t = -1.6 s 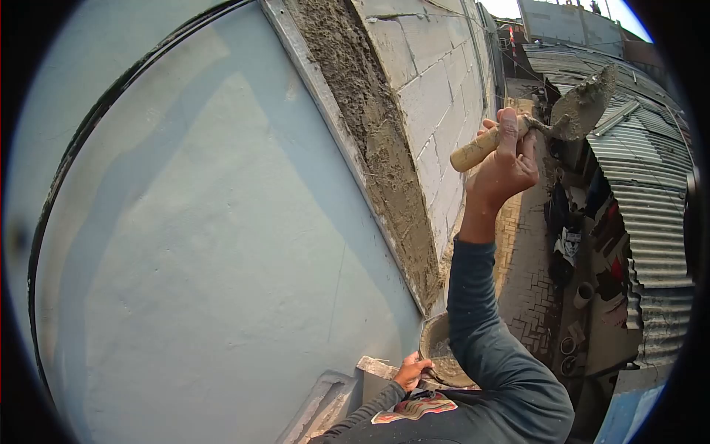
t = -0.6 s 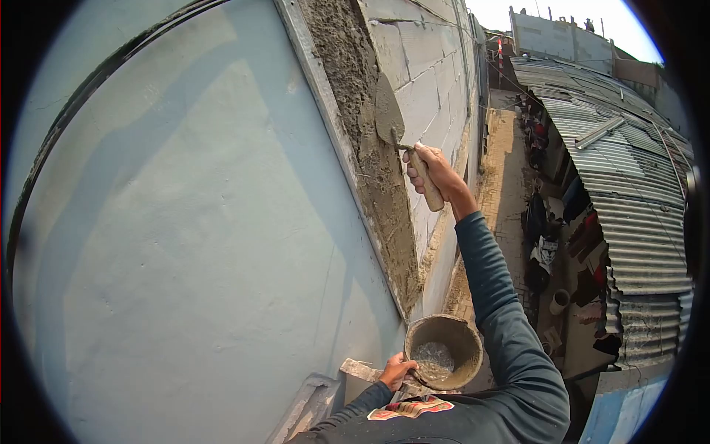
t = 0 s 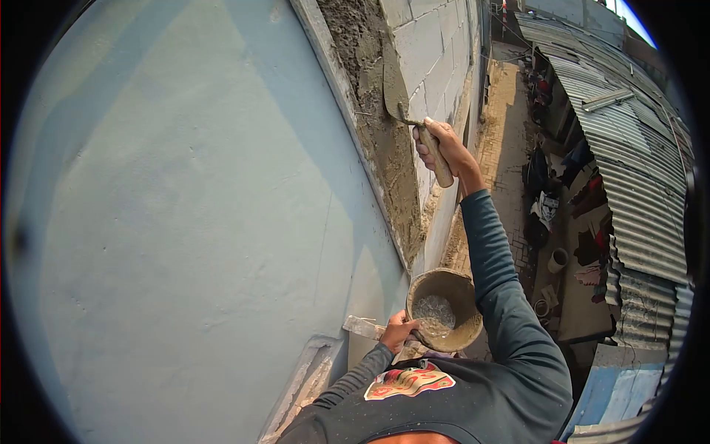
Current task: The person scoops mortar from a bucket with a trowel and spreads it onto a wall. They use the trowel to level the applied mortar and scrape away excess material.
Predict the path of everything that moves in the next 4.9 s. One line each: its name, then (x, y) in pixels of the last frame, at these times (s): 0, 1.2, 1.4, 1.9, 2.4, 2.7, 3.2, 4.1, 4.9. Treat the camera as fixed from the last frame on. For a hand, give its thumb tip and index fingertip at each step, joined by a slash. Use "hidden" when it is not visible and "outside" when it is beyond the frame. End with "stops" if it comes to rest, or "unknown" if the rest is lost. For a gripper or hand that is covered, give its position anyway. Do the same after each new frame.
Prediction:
wooden-handled mortar trowel: (402, 113) (425, 129) (413, 113) (491, 90) (442, 126) (406, 166) (384, 67) (469, 260) (453, 287)
mortar bucket: (444, 310) (441, 314) (442, 313) (437, 313) (440, 313) (440, 314) (442, 315) (445, 280) (435, 275)
left hand: (418, 320)/(417, 314) (419, 324)/(418, 317) (420, 323)/(420, 315) (419, 323)/(417, 316) (419, 325)/(418, 317) (421, 323)/(419, 317) (420, 324)/(419, 318) (432, 297)/(423, 295) (412, 295)/(408, 291)
right hand: (426, 116)/(419, 134) (442, 134)/(432, 151) (433, 118)/(423, 137) (479, 105)/(462, 102) (455, 142)/(443, 150) (427, 173)/(417, 186) (411, 72)/(400, 84) (473, 278)/(476, 277) (468, 292)/(467, 302)

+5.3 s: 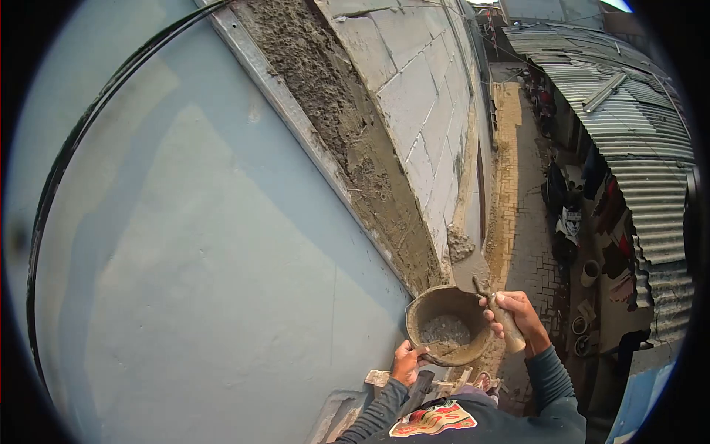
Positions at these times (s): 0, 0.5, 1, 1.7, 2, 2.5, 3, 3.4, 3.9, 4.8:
wooden-handled mortar trowel: (477, 284) (544, 78) (397, 90) (342, 174) (486, 296) (484, 329) (464, 333) (463, 324) (589, 130) (395, 205)
mortar bucket: (448, 325) (441, 334) (444, 342) (452, 335) (446, 329) (461, 327) (449, 321) (444, 325) (444, 336) (437, 347)
left hand: (425, 344)/(420, 340) (424, 354)/(419, 349) (421, 363)/(417, 354) (423, 355)/(419, 349) (422, 351)/(418, 344) (444, 351)/(437, 351) (429, 343)/(423, 340) (424, 344)/(418, 342) (421, 358)/(415, 353) (407, 372)/(403, 363)
right hand: (501, 294)/(486, 301) (487, 73)/(488, 71) (410, 98)/(397, 112) (400, 169)/(378, 196) (492, 300)/(497, 294) (496, 317)/(504, 321) (482, 334)/(482, 346) (484, 327)/(477, 340) (536, 122)/(534, 112) (428, 221)/(408, 232)

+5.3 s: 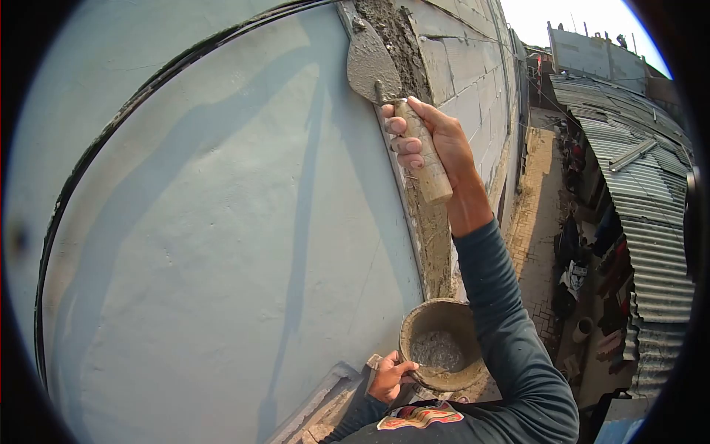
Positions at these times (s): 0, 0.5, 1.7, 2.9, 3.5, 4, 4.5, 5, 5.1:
wooden-handled mortar trowel: (380, 95) (527, 119) (408, 77) (418, 119) (454, 105) (426, 75) (456, 205) (470, 331) (478, 317)
mortar bucket: (442, 344) (440, 343) (443, 345) (444, 345) (443, 345) (443, 343) (447, 337) (463, 329) (465, 334)
left hand: (414, 361)/(412, 355) (414, 360)/(411, 352) (408, 362)/(406, 355) (411, 361)/(408, 355) (411, 361)/(408, 354) (411, 359)/(408, 353) (415, 356)/(412, 347) (442, 346)/(436, 342) (445, 350)/(439, 347)
right hand: (415, 96)/(393, 107) (487, 118)/(476, 119) (437, 78)/(423, 98) (450, 119)/(439, 139) (455, 120)/(448, 127) (450, 74)/(435, 89) (483, 226)/(469, 236) (484, 343)/(486, 343) (488, 339)/(489, 339)

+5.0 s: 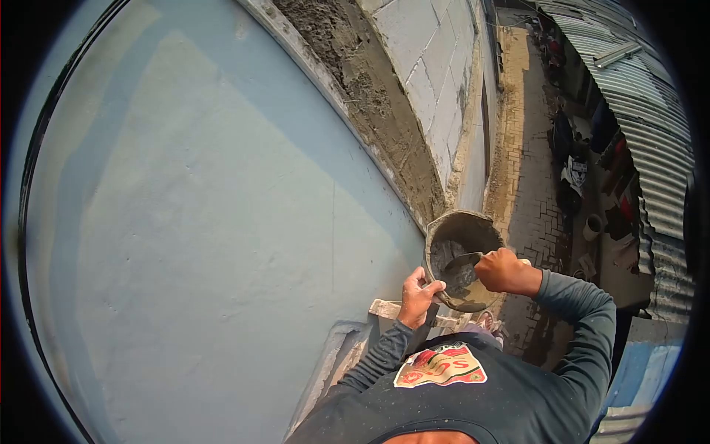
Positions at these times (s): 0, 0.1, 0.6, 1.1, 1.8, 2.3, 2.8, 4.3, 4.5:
wooden-handled mortar trowel: (470, 259) (476, 241) (480, 283) (471, 272) (611, 119) (429, 127) (363, 70) (300, 69) (464, 55)
mortar bucket: (461, 258) (466, 263) (462, 260) (447, 255) (442, 263) (434, 271) (433, 273) (421, 274) (424, 272)
left hand: (442, 281)/(435, 277) (447, 284)/(440, 282) (447, 286)/(441, 284) (427, 278)/(420, 276) (417, 287)/(410, 279) (408, 297)/(403, 290) stops
right hand: (488, 271)/(491, 270) (492, 266)/(494, 265) (492, 279)/(497, 288) (485, 277)/(483, 291) (561, 92)/(567, 85) (442, 147)/(427, 154) (400, 78)/(372, 84) (375, 59)/(312, 74) (441, 79)/(397, 47)

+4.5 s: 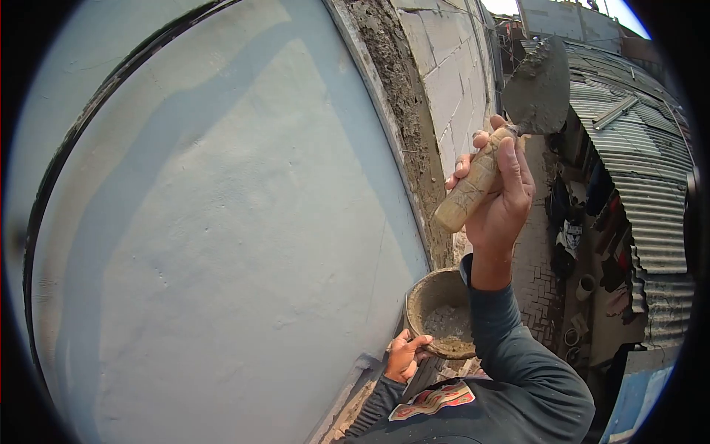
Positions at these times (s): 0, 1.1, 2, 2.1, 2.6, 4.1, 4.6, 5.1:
wooden-handled mortar trowel: (524, 127) (419, 105) (425, 89) (414, 77) (414, 82) (501, 232) (486, 284) (475, 322)
mortar bucket: (444, 313) (447, 313) (460, 308) (459, 306) (453, 288) (459, 289) (471, 297) (467, 294)
left hand: (426, 335)/(423, 327) (428, 335)/(424, 328) (438, 326)/(431, 323) (439, 324)/(432, 322) (437, 310)/(431, 302) (435, 311)/(430, 306) (460, 315)/(449, 317) (456, 320)/(451, 317)
right hand: (510, 140)/(482, 114) (451, 114)/(440, 119) (419, 97)/(415, 115) (405, 85)/(401, 104) (423, 85)/(408, 95) (511, 267)/(502, 265) (499, 304)/(500, 304) (493, 314)/(493, 328)

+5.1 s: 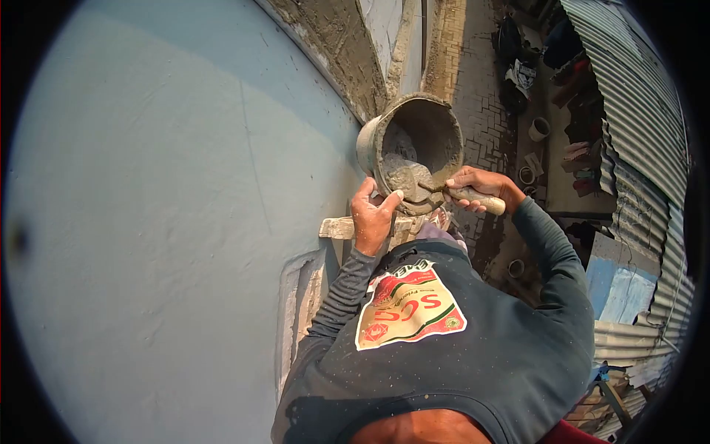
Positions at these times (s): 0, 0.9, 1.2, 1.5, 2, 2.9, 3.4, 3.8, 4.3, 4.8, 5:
wooden-handled mortar trowel: (427, 188) (554, 40) outside hidden (386, 54) outside outside outside (306, 24) outside outside
mortar bucket: (412, 153) (405, 160) (390, 167) (394, 174) (396, 184) (389, 182) (393, 176) (395, 176) (397, 173) stops
left hand: (400, 191)/(392, 186) (382, 188)/(372, 185) (383, 195)/(374, 190) (375, 205)/(366, 198) stops
right hand: (450, 178)/(452, 196) (535, 61)/(506, 55) outside/(361, 9) outside (361, 63)/(357, 73) (470, 9)/outside (380, 1)/(359, 5) outside/(348, 3) (351, 19)/(336, 51) outside outside

